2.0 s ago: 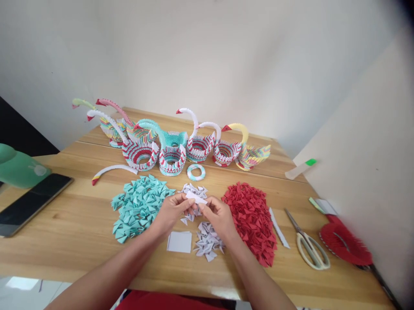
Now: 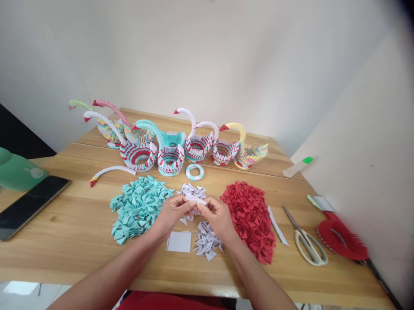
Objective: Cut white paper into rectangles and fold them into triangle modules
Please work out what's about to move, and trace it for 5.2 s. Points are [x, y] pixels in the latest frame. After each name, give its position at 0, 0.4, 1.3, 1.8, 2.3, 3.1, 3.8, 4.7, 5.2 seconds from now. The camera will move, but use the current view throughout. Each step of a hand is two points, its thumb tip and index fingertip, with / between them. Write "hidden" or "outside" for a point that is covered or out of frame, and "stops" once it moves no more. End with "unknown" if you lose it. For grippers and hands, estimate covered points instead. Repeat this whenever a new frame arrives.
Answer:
small folded white paper piece: [195, 200] [193, 197] [196, 202] [197, 218] [185, 243] [185, 239] [189, 240] [188, 237] [187, 229]
left hand: [197, 202]/[196, 208] [194, 199]/[192, 208] [196, 203]/[192, 214] [190, 216]/[186, 226] [183, 251]/[179, 260] [184, 247]/[180, 255] [186, 239]/[182, 253] [188, 241]/[187, 243] [184, 236]/[184, 239]
right hand: [198, 205]/[199, 210] [200, 203]/[201, 210] [201, 207]/[205, 215] [198, 221]/[197, 221] [188, 246]/[192, 259] [188, 242]/[191, 253] [198, 242]/[189, 248] [192, 240]/[190, 245] [189, 232]/[192, 237]

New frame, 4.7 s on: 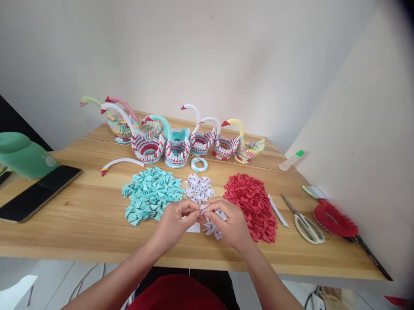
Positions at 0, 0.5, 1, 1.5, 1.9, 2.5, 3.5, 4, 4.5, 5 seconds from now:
left hand: [203, 212]/[202, 215] [199, 209]/[199, 212] [197, 209]/[201, 215] [198, 209]/[200, 216] [202, 213]/[203, 215] [204, 212]/[204, 217] [205, 210]/[204, 216] [203, 207]/[200, 204] [202, 204]/[200, 201] [203, 205]/[200, 200]
right hand: [206, 212]/[205, 217] [202, 207]/[205, 212] [201, 205]/[201, 199] [203, 207]/[203, 208] [209, 205]/[209, 209] [212, 206]/[210, 211] [210, 208]/[205, 210] [213, 210]/[207, 207] stops

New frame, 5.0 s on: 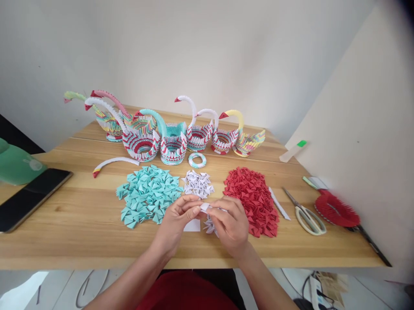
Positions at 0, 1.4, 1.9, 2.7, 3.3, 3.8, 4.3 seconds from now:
left hand: [201, 206]/[198, 199] [196, 208]/[197, 218] [199, 207]/[200, 215] [202, 210]/[204, 219] [205, 207]/[203, 215] stops
right hand: [213, 209]/[206, 211] [211, 210]/[201, 212] [211, 210]/[202, 212] [209, 207]/[208, 204] [208, 206]/[205, 198] [208, 207]/[206, 208] [213, 209]/[206, 210]

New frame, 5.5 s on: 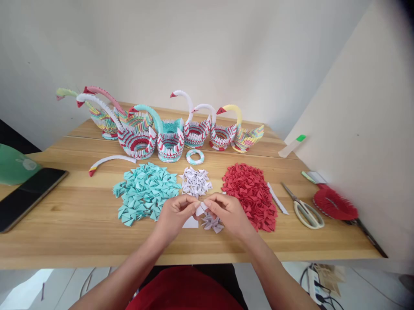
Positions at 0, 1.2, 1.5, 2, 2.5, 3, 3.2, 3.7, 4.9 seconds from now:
small folded white paper piece: [201, 208] [201, 199] [200, 203] [197, 213] [198, 211] [200, 207] [198, 208] [199, 214] [196, 214]
left hand: [200, 203]/[200, 211] [198, 204]/[195, 212] [198, 209]/[195, 217] [196, 206]/[197, 217] [197, 207]/[195, 210] [201, 212]/[202, 204] [199, 213]/[202, 205] [198, 215]/[197, 223] [195, 212]/[194, 223]
right hand: [205, 201]/[206, 210] [204, 204]/[205, 211] [205, 203]/[204, 209] [204, 208]/[194, 210] [206, 210]/[201, 211] [204, 208]/[199, 212] [203, 207]/[201, 214] [200, 208]/[199, 213] [197, 206]/[197, 213]

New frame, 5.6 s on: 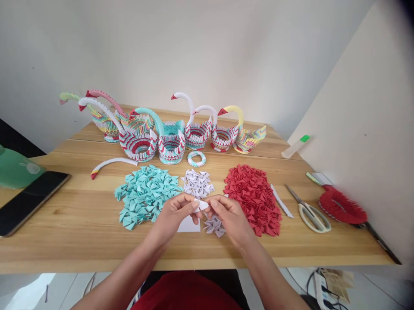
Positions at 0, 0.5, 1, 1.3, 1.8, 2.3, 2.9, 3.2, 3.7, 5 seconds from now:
small folded white paper piece: [202, 206] [204, 207] [201, 207] [201, 213] [200, 214] [200, 211] [200, 209] [200, 214] [200, 216] [200, 212]
left hand: [200, 202]/[198, 209] [204, 203]/[202, 211] [201, 204]/[197, 217] [203, 208]/[197, 220] [202, 211]/[198, 222] [198, 214]/[200, 218] [198, 210]/[196, 223] [198, 217]/[198, 227] [200, 219]/[199, 228] [195, 213]/[196, 216]
right hand: [210, 202]/[204, 206] [208, 206]/[206, 210] [212, 207]/[208, 205] [212, 213]/[203, 214] [211, 213]/[203, 217] [206, 208]/[206, 211] [205, 206]/[201, 201] [202, 209]/[203, 215] [202, 208]/[206, 218] [204, 208]/[207, 223]

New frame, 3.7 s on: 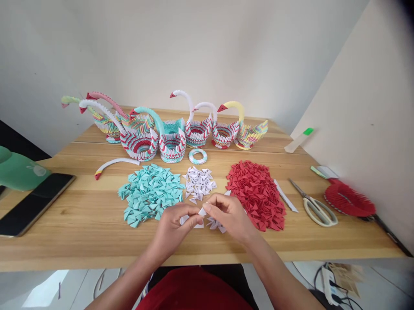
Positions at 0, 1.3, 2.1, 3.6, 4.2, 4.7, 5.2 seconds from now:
small folded white paper piece: [202, 212] [203, 208] [216, 220] [221, 244] [217, 242] stops
left hand: [203, 215]/[202, 224] [198, 209]/[199, 212] [214, 224]/[214, 224] [189, 304]/outside [172, 262]/[165, 276] unknown
right hand: [204, 204]/[209, 214] [206, 204]/[210, 219] [219, 215]/[220, 224] [222, 242]/[226, 255] [216, 238]/[220, 250] [220, 234]/[223, 252] [220, 236]/[220, 252]

